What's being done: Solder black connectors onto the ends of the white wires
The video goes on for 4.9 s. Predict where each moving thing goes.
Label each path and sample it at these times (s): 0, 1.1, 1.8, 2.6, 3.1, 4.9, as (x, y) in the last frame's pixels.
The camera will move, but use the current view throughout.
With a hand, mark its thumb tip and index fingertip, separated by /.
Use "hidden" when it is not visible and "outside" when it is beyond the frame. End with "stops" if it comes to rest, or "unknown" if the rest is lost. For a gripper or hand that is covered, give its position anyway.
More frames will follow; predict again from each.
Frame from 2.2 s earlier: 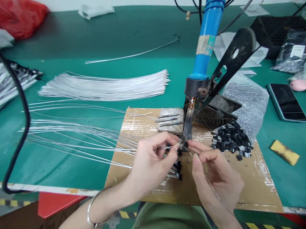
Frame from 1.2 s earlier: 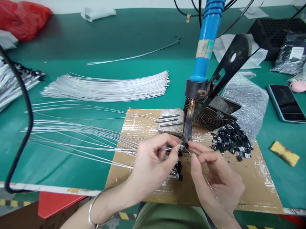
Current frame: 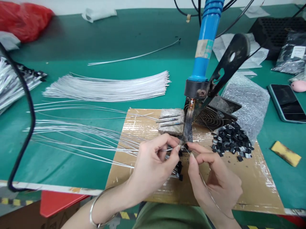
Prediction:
small black connector: (184, 147) (184, 147) (184, 147) (184, 147) (184, 147) (180, 154)
pair of white wires: (92, 109) (92, 109) (92, 109) (92, 109) (92, 109) (78, 112)
left hand: (178, 148)/(179, 153) (178, 146)/(180, 152) (179, 146)/(179, 153) (178, 147)/(179, 153) (178, 147)/(179, 153) (131, 114)/(139, 114)

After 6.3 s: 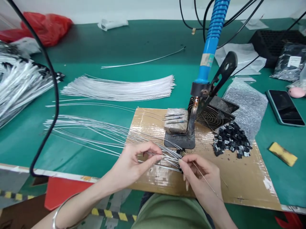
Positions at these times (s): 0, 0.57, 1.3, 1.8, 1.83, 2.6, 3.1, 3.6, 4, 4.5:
thin solder wire: (207, 181) (202, 178) (208, 178) (245, 184) (244, 184) (239, 190) (243, 184) (226, 180) (231, 175) (215, 169)
pair of white wires: (112, 145) (114, 142) (113, 151) (123, 127) (122, 131) (125, 133) (127, 132) (132, 131) (133, 130) (136, 129)
small black connector: hidden hidden hidden hidden hidden (217, 150) (218, 151) (211, 150) (205, 152) (187, 152)
left hand: (161, 153)/(160, 159) (161, 160)/(167, 158) (175, 162)/(179, 163) (173, 156)/(170, 166) (175, 156)/(170, 166) (180, 154)/(180, 160) (181, 154)/(180, 158) (182, 152)/(181, 156) stops
right hand: (179, 161)/(179, 166) (176, 158)/(178, 168) (182, 161)/(184, 171) (219, 153)/(221, 153) (218, 153)/(220, 153) (219, 151)/(218, 153) (220, 152)/(218, 152) (213, 152)/(210, 150) (207, 153)/(204, 150) (191, 152)/(188, 150)

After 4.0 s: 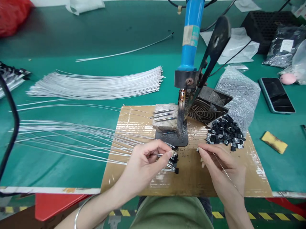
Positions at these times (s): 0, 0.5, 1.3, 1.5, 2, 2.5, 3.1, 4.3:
thin solder wire: (226, 173) (209, 170) (207, 170) (207, 169) (209, 168) (204, 167) stops
small black connector: (198, 149) (179, 152) (178, 153) (178, 153) (179, 151) (177, 146) (177, 140) (177, 140)
left hand: (172, 152)/(173, 158) (174, 151)/(174, 157) (177, 152)/(175, 160) (177, 153)/(175, 160) (177, 150)/(174, 157) (174, 145)/(172, 151) (174, 138)/(174, 144) (173, 137)/(175, 142)
right hand: (201, 150)/(197, 148) (182, 152)/(179, 150) (182, 152)/(178, 149) (182, 153)/(178, 149) (196, 150)/(182, 142) (198, 152)/(197, 164) (190, 151)/(193, 162) (191, 150)/(194, 161)

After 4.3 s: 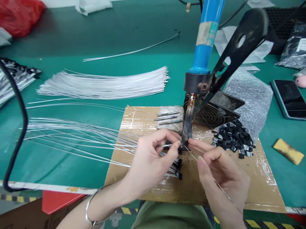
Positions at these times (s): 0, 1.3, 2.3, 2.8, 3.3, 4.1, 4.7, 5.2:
right hand: (197, 158)/(201, 170) (195, 158)/(198, 170) (195, 157)/(197, 168) (194, 158)/(196, 168) (193, 158)/(194, 167) stops

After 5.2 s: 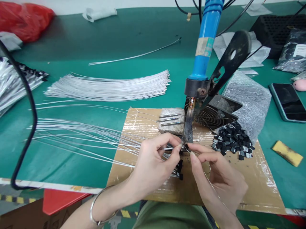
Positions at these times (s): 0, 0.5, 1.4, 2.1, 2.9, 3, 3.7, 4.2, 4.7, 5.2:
thin solder wire: (207, 179) (207, 179) (247, 185) (216, 194) (211, 186) (210, 185) (207, 188) (257, 195) (256, 190) (241, 191)
small black connector: (184, 148) (182, 151) (180, 153) stops
pair of white wires: (92, 106) (92, 106) (88, 108) (77, 159) (84, 162) (85, 162) (88, 154) (99, 151) (98, 148) (106, 147)
small black connector: hidden hidden hidden hidden hidden hidden hidden hidden (221, 157) (197, 181)
left hand: (178, 145)/(181, 152) (175, 149)/(177, 156) (138, 114)/(145, 118) (147, 166)/(160, 156) (170, 165)/(168, 175) (170, 164)/(168, 174) (174, 164)/(177, 168) (175, 160)/(175, 167) (176, 160)/(175, 165) (178, 158)/(176, 161)
right hand: (192, 157)/(193, 164) (194, 159)/(195, 169) (225, 157)/(227, 159) (189, 164)/(182, 172) (186, 165)/(185, 173) (186, 166)/(186, 176) (188, 167)/(181, 173) (225, 155)/(229, 153) (223, 156)/(224, 155) (209, 167)/(207, 168)

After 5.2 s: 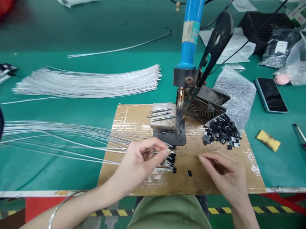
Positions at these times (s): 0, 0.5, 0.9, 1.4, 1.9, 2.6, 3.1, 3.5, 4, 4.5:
thin solder wire: (229, 178) (225, 184) (206, 173) (204, 173) (203, 173) (207, 175) stops
pair of white wires: (86, 142) (86, 143) (87, 143) (87, 142) (86, 143) (89, 146) (91, 145) stops
small black connector: (190, 173) (195, 165) (177, 157) (176, 156) (176, 155) (178, 157) (178, 156) (179, 155) stops
left hand: (170, 152)/(169, 156) (171, 152)/(170, 154) (173, 153)/(172, 156) (173, 154)/(173, 159) (174, 154)/(174, 159) (176, 155)/(175, 161) (177, 155)/(175, 160) (178, 154)/(177, 161) stops
right hand: (201, 158)/(200, 160) (196, 163)/(198, 164) (180, 158)/(177, 160) (178, 157)/(176, 161) (178, 158)/(176, 162) (182, 153)/(178, 153) stops

